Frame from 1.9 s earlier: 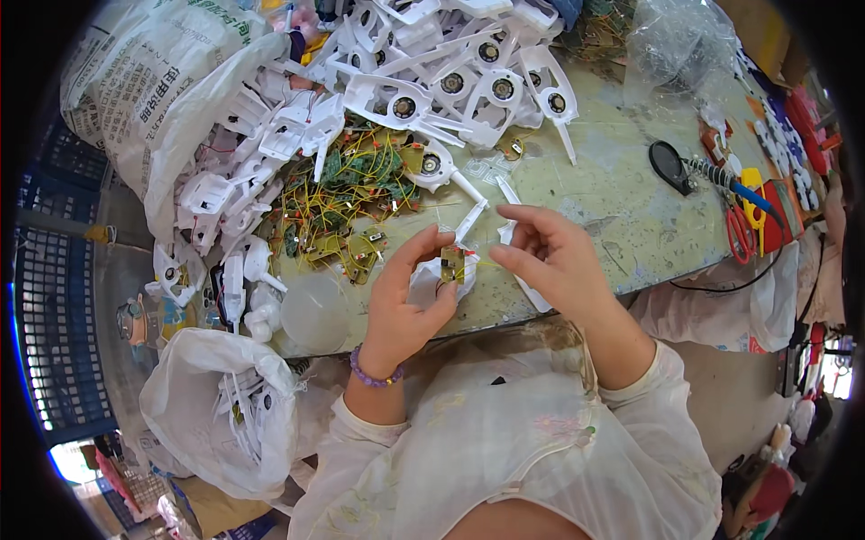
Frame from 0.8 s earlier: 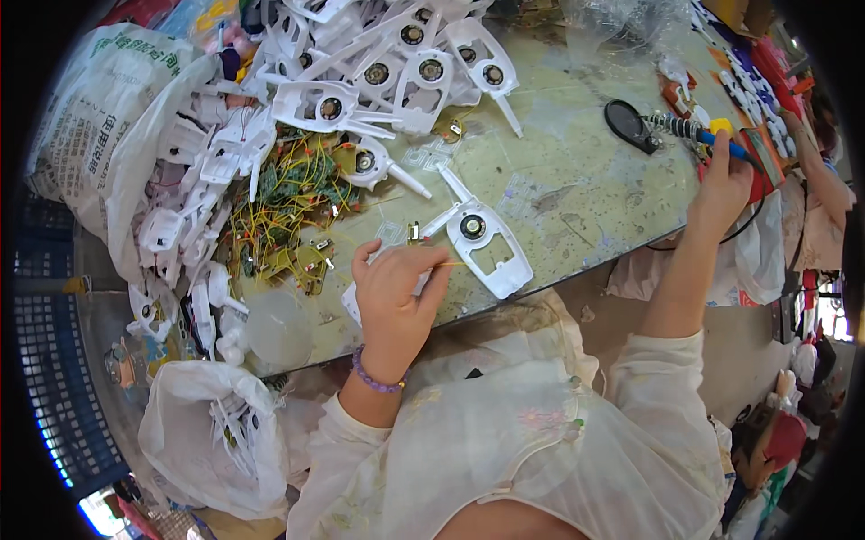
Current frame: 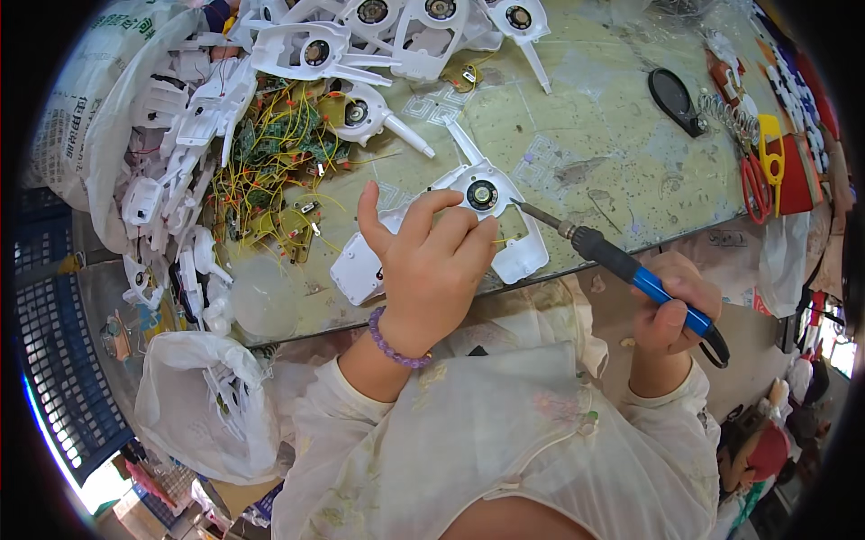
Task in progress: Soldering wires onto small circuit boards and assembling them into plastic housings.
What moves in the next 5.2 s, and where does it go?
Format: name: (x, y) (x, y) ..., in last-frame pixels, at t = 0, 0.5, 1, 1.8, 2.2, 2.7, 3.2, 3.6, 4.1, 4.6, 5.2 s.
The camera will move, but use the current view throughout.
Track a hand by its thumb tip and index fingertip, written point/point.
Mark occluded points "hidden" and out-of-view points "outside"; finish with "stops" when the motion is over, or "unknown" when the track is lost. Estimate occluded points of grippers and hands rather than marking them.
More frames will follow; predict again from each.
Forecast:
blue-handled soldering iron: (615, 261) (591, 252) (590, 256) (584, 257) (582, 259) (629, 243) (630, 245) (614, 240) (596, 242) (591, 245) (585, 257)
right hand: (663, 320)/(675, 275) (647, 311)/(653, 269) (637, 305)/(644, 274) (620, 301)/(631, 282) (620, 304)/(630, 284) (685, 307)/(684, 271) (681, 307)/(682, 268) (663, 308)/(673, 274) (639, 306)/(644, 275) (633, 308)/(639, 280) (609, 324)/(623, 296)

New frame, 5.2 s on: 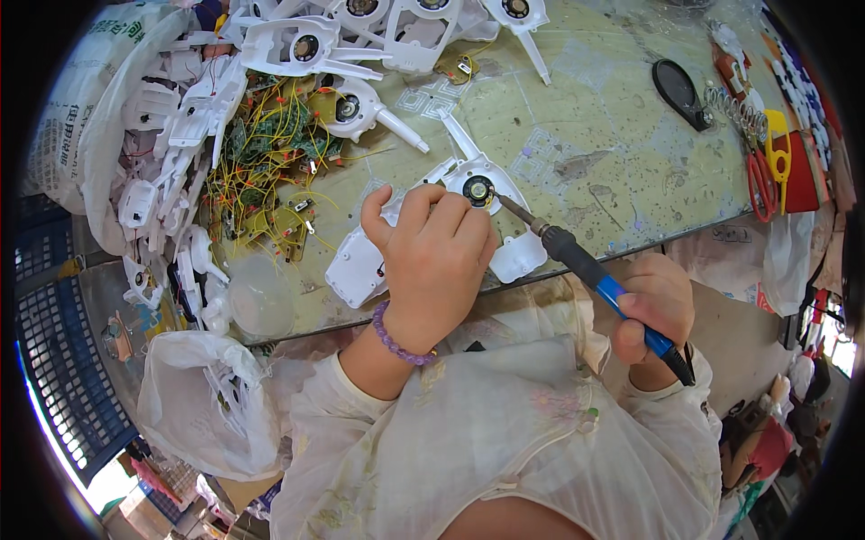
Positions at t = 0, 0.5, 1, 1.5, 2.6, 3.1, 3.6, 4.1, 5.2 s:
blue-handled soldering iron: (582, 263) (582, 266) (646, 251) (823, 244) (765, 134) stops
white front housing with speaker: (495, 208) (495, 208) (495, 208) (495, 208) (484, 223) (444, 292) (369, 273) (363, 275) hidden
white back housing with battery wires: (359, 262) (359, 262) (359, 262) (359, 262) (406, 244) (384, 262) (367, 281) (376, 283) hidden
white front housing with speaker: (345, 107) (345, 107) (345, 107) (345, 107) (345, 107) (345, 107) (345, 107) (345, 107) (363, 92)
left hand: (480, 223)/(477, 228) (479, 225)/(476, 230) (481, 223)/(478, 228) (393, 231)/(376, 200) (412, 222)/(427, 196) (373, 270)/(384, 244) (313, 239)/(320, 196) (382, 294)/(371, 228) (151, 241)/(141, 228)
right hand: (609, 326)/(623, 298) (612, 341)/(627, 300) (688, 332)/(697, 288) (836, 283)/(832, 275) (514, 165)/(483, 152) (504, 226)/(479, 214) (442, 242)/(429, 222) (446, 240)/(432, 206) (441, 122)/(440, 101)

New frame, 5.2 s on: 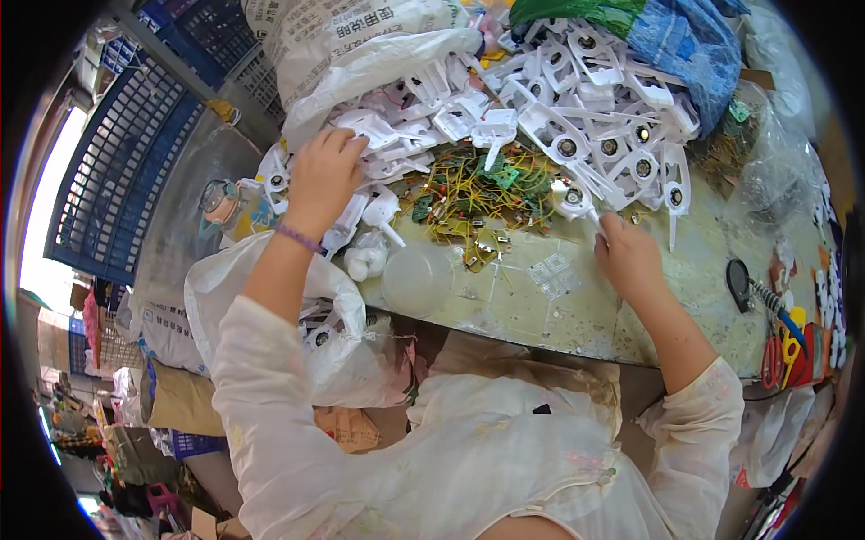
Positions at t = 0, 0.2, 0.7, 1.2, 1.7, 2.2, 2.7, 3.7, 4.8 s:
white back housing with battery wires: (359, 131) (359, 130) (543, 203) (543, 309) (557, 321) (562, 326) (581, 331) stops
small green circuit board with yellow wires: hidden hidden hidden hidden hidden hidden (577, 265) (616, 295) (614, 296)
white front housing with speaker: (572, 196) (580, 197) (579, 209) stops
left hand: (356, 164)/(361, 147) (357, 150)/(358, 142) (544, 246)/(530, 216) (551, 364)/(542, 336) (515, 297)/(524, 284) (493, 257)/(506, 242) (561, 248)/(560, 244) (604, 307)/(604, 300) (589, 301)/(590, 296)
right hand: (602, 243)/(609, 230) (622, 240)/(628, 234) (624, 261)/(630, 252) (569, 326)/(565, 301) (581, 307)/(574, 294) (590, 322)/(583, 305) (605, 301)/(613, 277) (629, 303)/(633, 291) (626, 314)/(636, 299)

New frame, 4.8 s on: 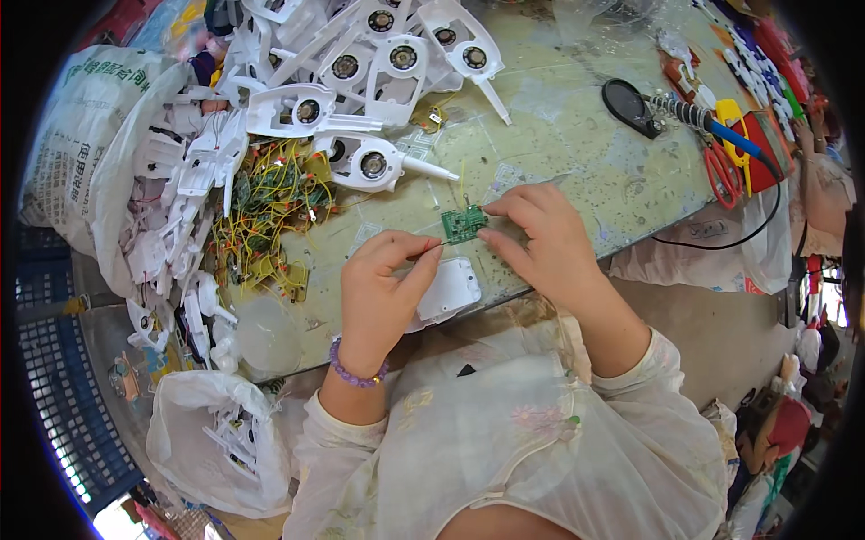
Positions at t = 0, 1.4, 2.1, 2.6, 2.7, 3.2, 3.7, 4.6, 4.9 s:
blue-handled soldering iron: (714, 127) (597, 297) (527, 288) (520, 291) (519, 292) (519, 290) (533, 289) (523, 292) (521, 292)
right hand: (492, 234)/(494, 211) (652, 354)/(655, 311) (553, 335)/(567, 306) (545, 337)/(560, 309) (545, 335)/(559, 311) (547, 333)/(561, 309) (572, 347)/(583, 306) (552, 339)/(567, 312) (548, 336)/(564, 310)

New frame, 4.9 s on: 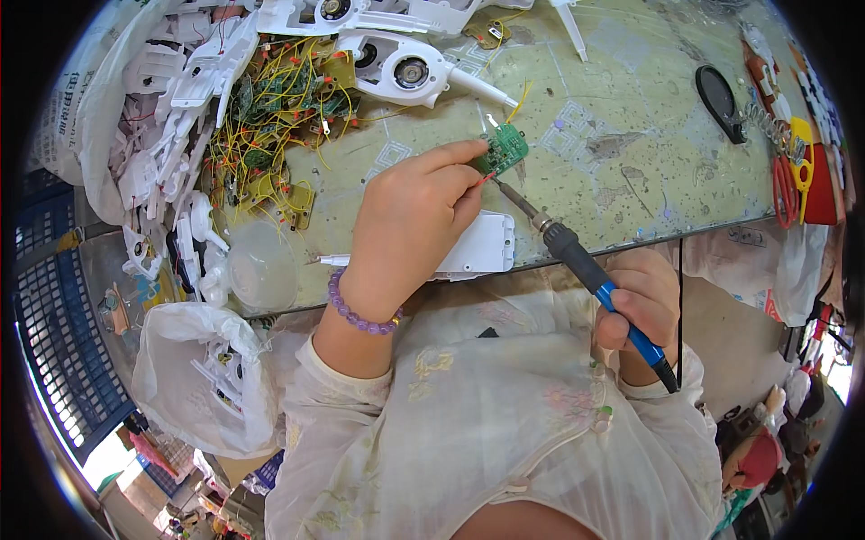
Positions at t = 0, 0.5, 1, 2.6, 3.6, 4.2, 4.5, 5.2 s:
blue-handled soldering iron: (584, 266) (590, 265) (615, 254) (596, 252) (652, 254) (844, 256) (812, 167) (825, 175)
right hand: (591, 319)/(617, 294) (597, 318)/(621, 294) (625, 321)/(646, 280) (607, 298)/(629, 275) (672, 330)/(693, 289) unknown

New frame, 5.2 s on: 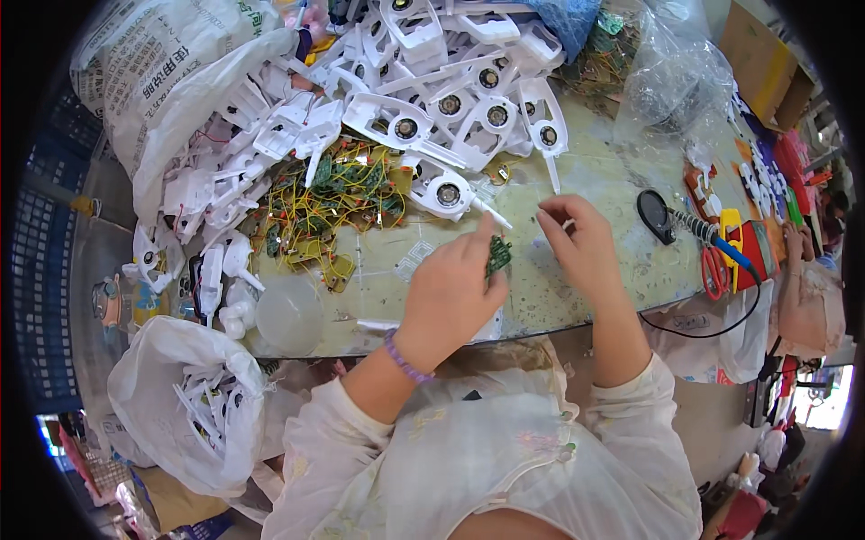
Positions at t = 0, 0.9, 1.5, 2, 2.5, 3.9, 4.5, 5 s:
blue-handled soldering iron: (719, 243) (719, 243) (719, 243) (719, 243) (719, 243) (722, 242) (635, 309) (615, 290)
small green circuit board with yellow wires: (496, 255) (419, 273) (443, 282) (449, 287) (454, 292) hidden hidden hidden
white front housing with speaker: (543, 121) (541, 264) (534, 283) (534, 283) (539, 272) stops
left hand: (490, 275)/(484, 217) (424, 294)/(409, 242) (440, 307)/(435, 249) (460, 276)/(461, 262) (482, 278)/(481, 274) (504, 276)/(505, 273) (517, 273)/(518, 274) unknown
right hand: (544, 219)/(545, 208) (580, 224)/(563, 209) (462, 253)/(453, 241) (455, 288)/(453, 249) (530, 323)/(536, 313) (729, 235)/(727, 234) (645, 362)/(648, 348) (607, 347)/(613, 337)

